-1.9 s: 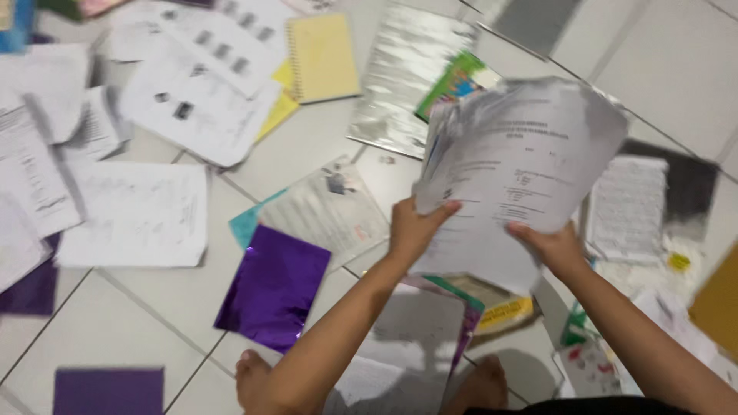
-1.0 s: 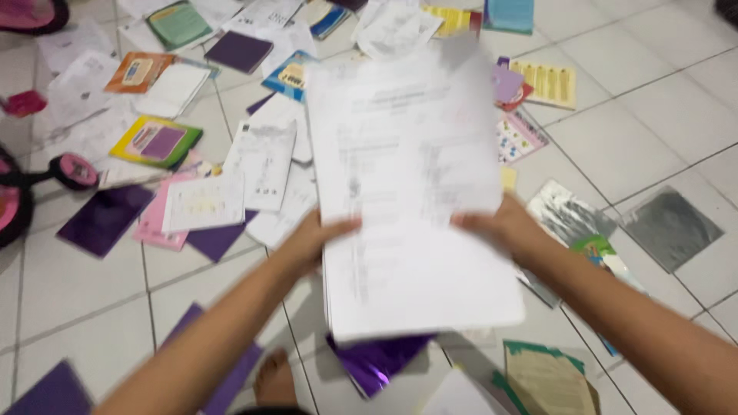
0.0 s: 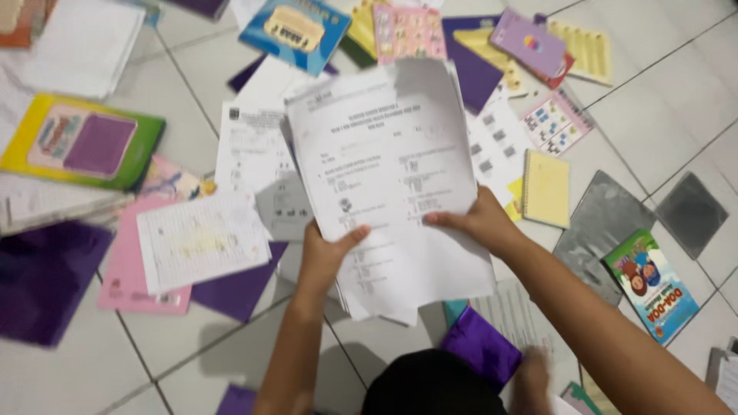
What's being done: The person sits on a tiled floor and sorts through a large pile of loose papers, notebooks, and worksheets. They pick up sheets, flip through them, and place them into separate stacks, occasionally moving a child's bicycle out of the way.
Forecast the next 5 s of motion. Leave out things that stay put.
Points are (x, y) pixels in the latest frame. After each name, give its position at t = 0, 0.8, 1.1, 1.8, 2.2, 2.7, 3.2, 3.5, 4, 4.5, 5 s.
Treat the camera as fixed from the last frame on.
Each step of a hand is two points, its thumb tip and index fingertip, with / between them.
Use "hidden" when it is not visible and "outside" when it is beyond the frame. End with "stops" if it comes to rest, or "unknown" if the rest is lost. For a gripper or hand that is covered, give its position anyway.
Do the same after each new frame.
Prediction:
thick stack of white worksheets: (390, 190) (222, 232) (254, 225) (314, 202) (296, 211) (258, 222) (217, 226) (265, 309) (282, 320) (281, 319) (257, 341)
shiny purple foil-covered notebook: (480, 348) (468, 375) (482, 343) (672, 339) (718, 375) (707, 334) (579, 286) stops
grey and teal booklet with graduation cap picture: (513, 329) (513, 329) (515, 327) (603, 378) (659, 411) (602, 324) hidden hidden hidden hidden hidden
white two-column worksheet with table header: (394, 248) (394, 248) (394, 248) (394, 248) (394, 248) (394, 248) (394, 248) (371, 257) (382, 264) (416, 203) (359, 309)
left hand: (368, 230)/(357, 214) (217, 292)/(191, 263) (239, 277)/(226, 251) (289, 247)/(267, 222) (273, 262)/(249, 232) (237, 275)/(201, 239) (225, 299)/(208, 270) (259, 335)/(247, 325) (272, 353)/(261, 347) (271, 349)/(245, 351) (287, 361)/(221, 319)
right hand: (428, 223)/(433, 205) (462, 377)/(431, 354) (487, 331)/(468, 320) (643, 325)/(619, 307) (628, 340)/(621, 324) (636, 332)/(637, 320) (477, 259)/(468, 249) (407, 252)/(404, 217) (432, 260)/(432, 242) (477, 158)/(475, 148) (392, 212)/(373, 205)

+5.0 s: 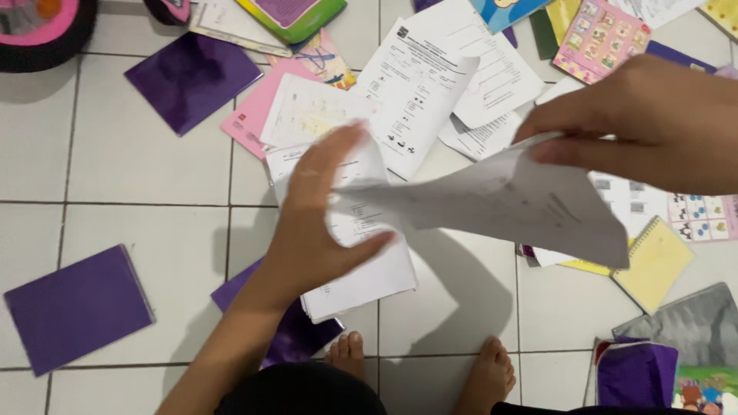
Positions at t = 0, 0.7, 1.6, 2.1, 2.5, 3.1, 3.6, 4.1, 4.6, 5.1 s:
white two-column worksheet with table header: (496, 202) (423, 207) (344, 225) (338, 214) (340, 215) (287, 221) stops
white exam sheet with letterhead and small pictures: (413, 98) (413, 98) (413, 98) (417, 96) (428, 80) (434, 121) (401, 138) (394, 161) (374, 220) (370, 215)
left hand: (374, 232)/(352, 161) (391, 258)/(391, 243) (316, 254)/(313, 249) (308, 250)/(299, 245) (312, 253)/(304, 252) (311, 182)/(311, 158) (343, 240)/(350, 227) (348, 245)/(351, 247) (329, 246)/(327, 250) (297, 246)/(295, 250)
right hand: (547, 153)/(522, 143) (481, 91)/(478, 93) (381, 156)/(383, 154) (434, 128)/(459, 120) (450, 104)/(459, 99) (496, 136)/(489, 117) (470, 149)/(459, 131) (446, 160)/(430, 163) (368, 219)/(351, 199) (387, 235)/(383, 213)

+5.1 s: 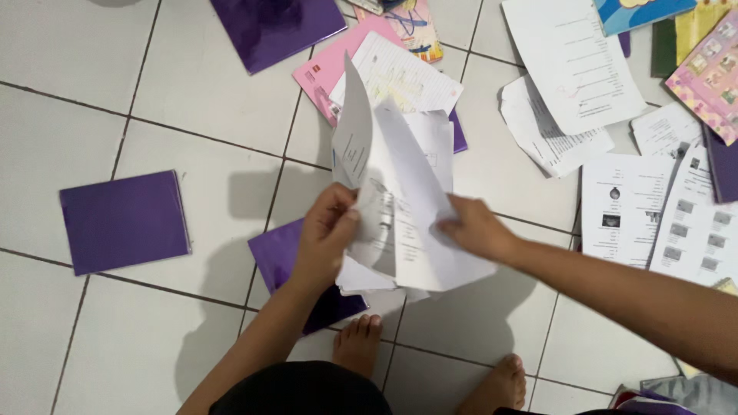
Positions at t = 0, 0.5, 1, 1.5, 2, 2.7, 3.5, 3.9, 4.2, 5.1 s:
white exam sheet with letterhead and small pictures: (429, 202) (514, 105) (539, 139) (471, 123) stops
torn exam sheet with pencil scribbles: (363, 173) (321, 224) (321, 233) (401, 150) (408, 178) (443, 205) (378, 164) (396, 203) (402, 204) (395, 201)
cream exam sheet with letterhead and small pictures: hidden hidden hidden hidden hidden hidden (476, 196) (539, 159) (534, 163) (534, 163)
left hand: (353, 216)/(350, 220) (275, 242)/(274, 240) (269, 252)/(273, 253) (313, 217)/(313, 219) (360, 255)/(353, 255) (397, 255)/(389, 259) (324, 207)/(332, 203) (339, 224)/(345, 220) (350, 223)/(357, 216) (353, 248)/(347, 247)
right hand: (439, 227)/(438, 202) (581, 121)/(589, 109) (516, 215)/(535, 191) (445, 175)/(445, 151) (449, 186)/(443, 165) (479, 200)/(476, 188) (490, 221)/(482, 210) (583, 182)/(584, 172) (546, 184)/(554, 166) (443, 257)/(423, 232)

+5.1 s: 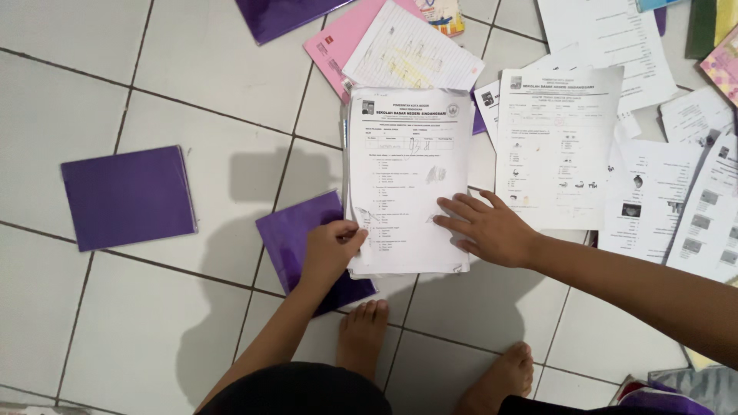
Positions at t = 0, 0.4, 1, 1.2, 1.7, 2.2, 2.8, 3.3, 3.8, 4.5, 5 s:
cream exam sheet with letterhead and small pictures: (556, 148) (556, 148) (556, 148) (556, 148) (551, 148) (601, 132) (651, 107) (570, 140) (567, 132) (565, 137) (577, 132)
left hand: (364, 232)/(358, 230) (369, 233)/(357, 241) (372, 220)/(344, 189) (372, 222)/(346, 186) (435, 226)/(436, 180) (465, 201)/(470, 176) (558, 143)/(555, 107) (545, 196)/(515, 162) (545, 193)/(523, 158) (531, 191)/(515, 173) (541, 186)/(534, 174)
right hand: (457, 243)/(436, 217) (445, 251)/(423, 223) (453, 240)/(476, 197) (462, 240)/(480, 184) (555, 202)/(617, 175) (671, 178)/(671, 178) (695, 170)/(686, 174) (599, 185)/(624, 161) (580, 191)/(623, 155) (574, 194)/(621, 152) (556, 183)/(544, 175)

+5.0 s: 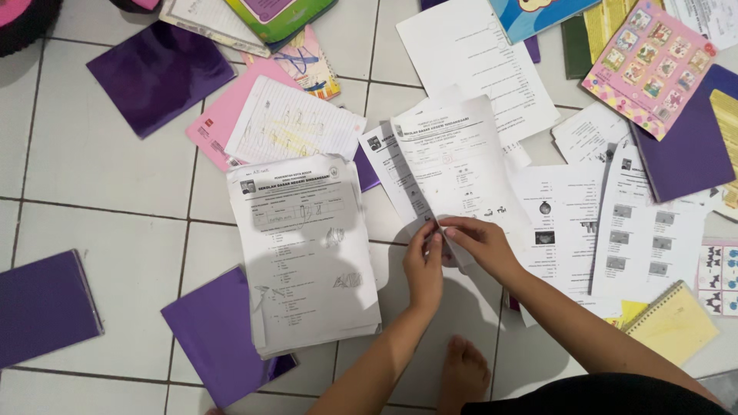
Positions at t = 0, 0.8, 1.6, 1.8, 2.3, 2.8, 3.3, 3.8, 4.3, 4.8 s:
cream exam sheet with letterhead and small pictures: (459, 179) (461, 177) (406, 203) (349, 228) (314, 254) (312, 251) (306, 257) stops
left hand: (438, 235)/(434, 221) (439, 238)/(434, 226) (372, 231)/(364, 224) (314, 248)/(319, 238) (260, 260)/(253, 261) (252, 255)/(235, 247) (420, 252)/(405, 229) (433, 251)/(407, 224) (424, 246)/(417, 236) (431, 244)/(431, 237)
right hand: (449, 232)/(442, 222) (456, 232)/(460, 229) (438, 256)/(458, 220) (418, 247)/(417, 232) (364, 269)/(379, 283) (394, 245)/(402, 251) (457, 230)/(482, 199) (490, 232)/(522, 202) (500, 221)/(516, 208) (438, 255)/(438, 234)

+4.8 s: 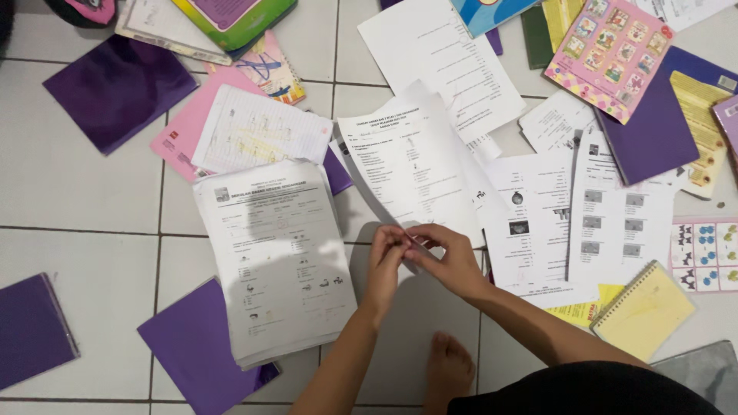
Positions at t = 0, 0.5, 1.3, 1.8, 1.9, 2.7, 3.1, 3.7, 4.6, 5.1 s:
off-white two-column worksheet with bold title: (409, 171) (406, 169) (406, 170) (423, 156) (449, 128) (283, 235) (281, 257) (277, 257) (221, 232) hidden
white two-column worksheet with table header: hidden hidden hidden (379, 194) (385, 184) (385, 184) (391, 178) (393, 165) (301, 204) (269, 262)
left hand: (403, 242)/(402, 235) (402, 218)/(400, 226) (405, 220)/(403, 227) (399, 237)/(390, 237) (392, 240)/(384, 236) (243, 266)/(248, 248) (246, 283)/(246, 274) (235, 282)/(214, 273) (265, 245)/(271, 257) (237, 283)/(234, 290)
right hand: (408, 252)/(408, 231) (414, 226)/(408, 225) (414, 235)/(410, 228) (486, 173)/(491, 171) (524, 153)/(531, 154) (434, 199)/(438, 186) (438, 190)/(461, 159) (470, 156)/(474, 169) (409, 214)/(417, 226) (360, 240)/(371, 243)

